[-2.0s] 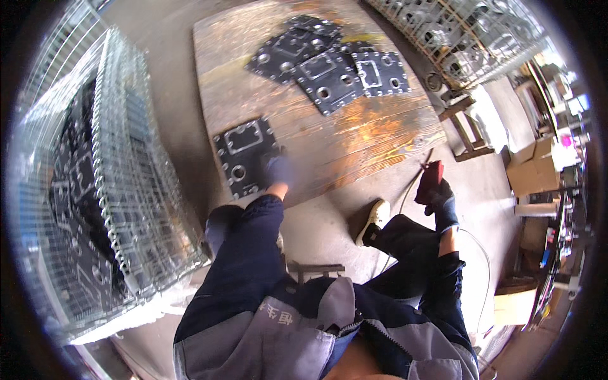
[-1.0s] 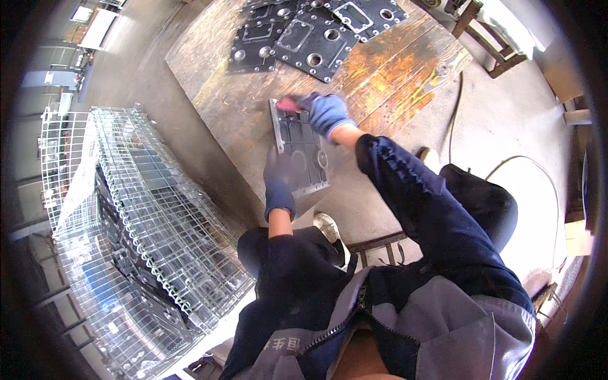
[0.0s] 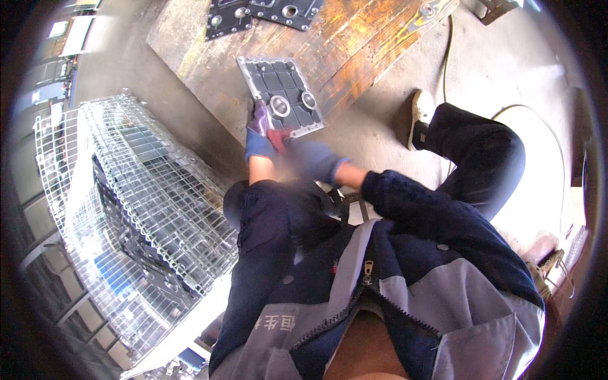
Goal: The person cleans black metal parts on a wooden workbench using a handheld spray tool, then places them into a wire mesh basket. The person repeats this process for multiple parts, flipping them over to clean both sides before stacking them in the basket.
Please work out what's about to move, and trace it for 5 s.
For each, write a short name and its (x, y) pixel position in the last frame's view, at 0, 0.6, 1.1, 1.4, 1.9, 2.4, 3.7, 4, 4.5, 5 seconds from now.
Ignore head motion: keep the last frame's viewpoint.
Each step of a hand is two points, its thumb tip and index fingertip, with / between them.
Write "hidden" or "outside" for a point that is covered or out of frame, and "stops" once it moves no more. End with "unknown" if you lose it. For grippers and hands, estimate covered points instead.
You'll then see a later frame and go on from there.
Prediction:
black metal cover plate: (281, 97) (284, 93) (164, 158) (63, 250) hidden hidden hidden hidden hidden hidden
red scouring pad: (278, 141) (313, 166) (445, 25) (464, 15) (459, 24) (465, 158) hidden hidden (519, 261) hidden
white marker with green tip: hidden hidden hidden hidden hidden (465, 130) (465, 59) (441, 64) (447, 128) (469, 368)
marker cap: hidden hidden hidden hidden hidden (468, 117) (451, 46) (396, 73) (355, 142) (359, 310)
left hand: (260, 101)/(268, 102) (275, 95)/(283, 94) (159, 170)/(152, 158) (72, 228)/(68, 230) (302, 126)/(284, 113) (348, 174)/(348, 167) (418, 77)/(418, 40) (388, 74)/(379, 65) (351, 123)/(336, 112) (385, 300)/(394, 246)
right hand: (294, 159)/(286, 146) (307, 174)/(311, 174) (445, 50)/(441, 36) (460, 24)/(458, 23) (461, 27)/(457, 38) (471, 165)/(465, 165) (473, 77)/(470, 73) (456, 59)/(454, 36) (412, 81)/(368, 104) (476, 256)/(408, 200)

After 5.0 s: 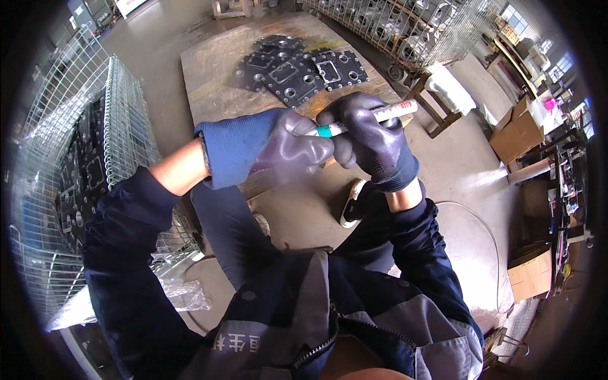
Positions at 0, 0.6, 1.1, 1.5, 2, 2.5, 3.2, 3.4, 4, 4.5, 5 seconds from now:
white marker with green tip: (361, 120) (409, 104) (317, 110) (329, 130) hidden hidden hidden (121, 21) (65, 169) (73, 168) (67, 145)
marker cap: (310, 133) (192, 80) (114, 194) (121, 201) hidden hidden hidden hidden hidden hidden hidden
black metal cover plate: hidden hidden hidden hidden (89, 166) (89, 166) (89, 166) (89, 166) (89, 166) (89, 166) (77, 183)
left hand: (320, 144)/(323, 153) (193, 80)/(179, 87) (118, 192)/(118, 193) (124, 213)/(126, 215) (134, 193)/(131, 198) (33, 270)/(39, 280) (31, 264)/(35, 272) (30, 264)/(33, 271) unknown
right hand: (351, 111)/(330, 119) (418, 89)/(401, 88) (335, 103)/(323, 105) (321, 134)/(318, 137) (324, 158)/(320, 155) (429, 67)/(429, 78) outside (137, 9)/(136, 19) (73, 173)/(73, 176) (78, 177)/(83, 174) (100, 167)/(104, 164)

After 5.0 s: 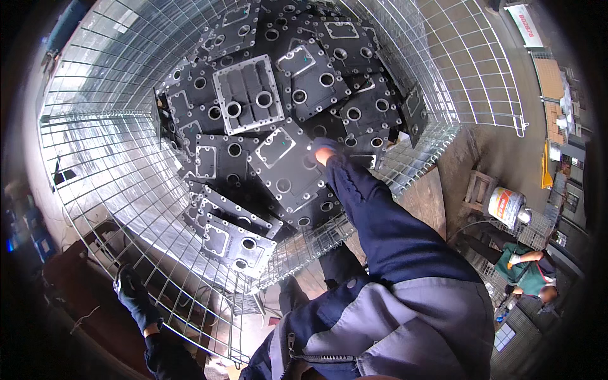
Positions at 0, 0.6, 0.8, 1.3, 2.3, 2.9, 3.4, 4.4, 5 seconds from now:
white marker with green tip: (349, 107) (391, 81) (383, 106) (320, 198) (317, 170) (305, 168) (334, 176) (318, 148) (344, 70)
black metal cover plate: (289, 165) (355, 95) (354, 80) (358, 103) (358, 103) (358, 103) (358, 103) hidden hidden
black metal cover plate: hidden (304, 207) (304, 207) (304, 207) (304, 207) (304, 207) (313, 215) (366, 81) hidden
black metal cover plate: hidden (291, 178) (291, 178) (291, 178) (291, 178) (291, 178) (291, 178) (299, 192) (312, 98)
right hand: (314, 156)/(318, 150) (384, 90)/(394, 81) (375, 109)/(382, 113) (325, 194)/(319, 193) (311, 167)/(311, 165) (290, 173)/(288, 169) (324, 197)/(324, 196) (307, 165)/(306, 163) (341, 84)/(338, 72)

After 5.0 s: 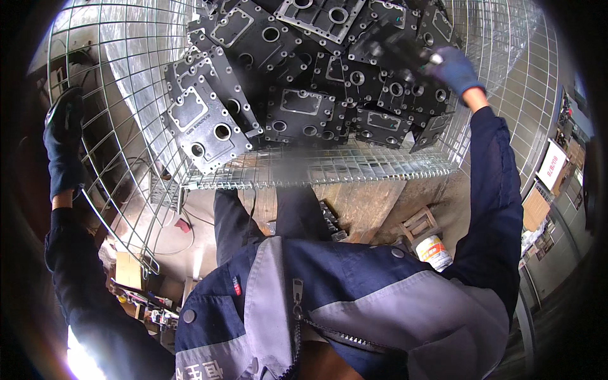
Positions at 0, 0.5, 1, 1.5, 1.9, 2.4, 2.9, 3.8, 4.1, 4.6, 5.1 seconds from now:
white marker with green tip: (438, 60) (343, 108) (323, 107) (321, 100) (366, 101) (418, 120) (342, 74) (336, 126) (338, 121) (268, 97) (206, 111)
black metal cover plate: (397, 52) (428, 70) (428, 70) (428, 70) (428, 70) hidden hidden hidden hidden hidden hidden
black metal cover plate: (300, 115) (300, 115) (300, 115) (293, 118) (338, 102) (420, 69) (420, 69) (420, 69) (420, 69) hidden hidden
left hand: (73, 107)/(75, 93) (70, 108)/(71, 93) (67, 112)/(68, 98) (67, 112)/(68, 100) (60, 113)/(65, 99) (62, 111)/(66, 97) (63, 115)/(65, 101) (58, 110)/(63, 98) (56, 112)/(60, 97) (76, 105)/(76, 94) (94, 93)/(96, 77)
right hand: (428, 66)/(431, 56) (340, 96)/(338, 102) (319, 95)/(322, 94) (297, 104)/(297, 102) (354, 107)/(360, 104) (419, 92)/(416, 94) (339, 68)/(341, 69) (333, 121)/(334, 118) (334, 118)/(336, 114) (259, 94)/(257, 90) (199, 113)/(199, 104)

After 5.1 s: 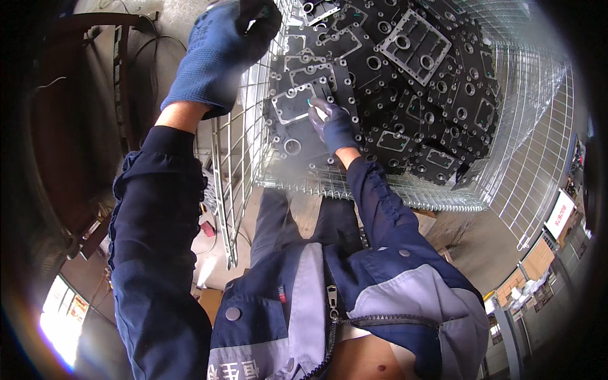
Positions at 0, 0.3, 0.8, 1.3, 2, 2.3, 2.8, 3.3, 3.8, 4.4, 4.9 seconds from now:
white marker with green tip: (318, 111) (346, 95) (343, 86) (306, 53) (341, 123) (331, 129) (313, 139) (475, 103) (458, 83) (370, 53) (333, 108)
marker cap: (251, 26) (257, 22) (262, 20) (263, 20) (247, 24) (243, 24) (237, 29) (244, 28) (251, 32) (243, 35) (236, 36)
black metal cover plate: (302, 125) (302, 125) (302, 125) (302, 125) (302, 125) (305, 128) (310, 142) (458, 68) (481, 55) hidden hidden
left hand: (269, 29)/(272, 16) (276, 18)/(274, 12) (273, 20)/(274, 18) (274, 19)/(277, 10) (264, 21)/(267, 10) (262, 20)/(265, 12) (256, 24)/(261, 15) (259, 24)/(262, 15) (257, 30)/(269, 17) (247, 37)/(269, 15) (248, 34)/(258, 20)
right hand: (311, 110)/(313, 102) (338, 95)/(339, 87) (337, 85)/(336, 81) (296, 57)/(303, 54) (330, 127)/(335, 118) (317, 137)/(328, 126) (311, 153)/(318, 154) (466, 78)/(462, 80) (463, 60)/(451, 68) (355, 59)/(359, 67) (327, 110)/(332, 111)

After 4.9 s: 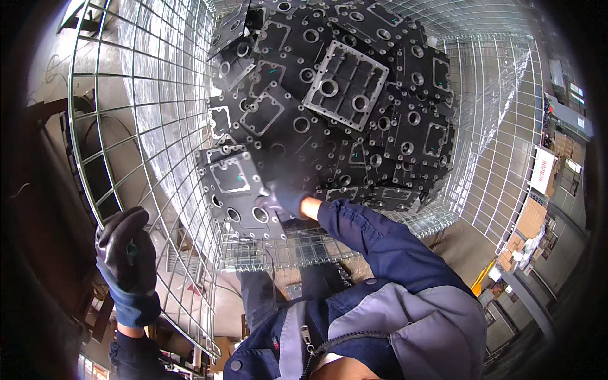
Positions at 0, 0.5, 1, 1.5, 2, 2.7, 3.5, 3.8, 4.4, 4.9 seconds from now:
white marker with green tip: (266, 193) (412, 112) (317, 171) (283, 199) (271, 124) (244, 146) (287, 109) (274, 150) (257, 156) (352, 42)
marker cap: (132, 252) (132, 241) (134, 238) (135, 245) (138, 242) (139, 237) (135, 247) (135, 243) (130, 237) (137, 233)
black metal cover plate: (241, 195) (380, 93) (396, 108) (396, 108) hidden hidden hidden hidden hidden hidden
black metal cover plate: (220, 155) (220, 155) (220, 155) (231, 185) (229, 116) (229, 70) stops
black metal cover plate: hidden hidden hidden hidden (218, 198) (218, 198) (218, 198) (228, 192) (239, 194) (306, 72)
right hand: (260, 199)/(267, 193) (396, 85)/(395, 90) (292, 159)/(294, 162) (253, 196)/(258, 195) (237, 110)/(239, 115) (236, 143)/(237, 139) (278, 110)/(279, 107) (269, 154)/(278, 148) (262, 166)/(267, 156) (346, 52)/(356, 45)

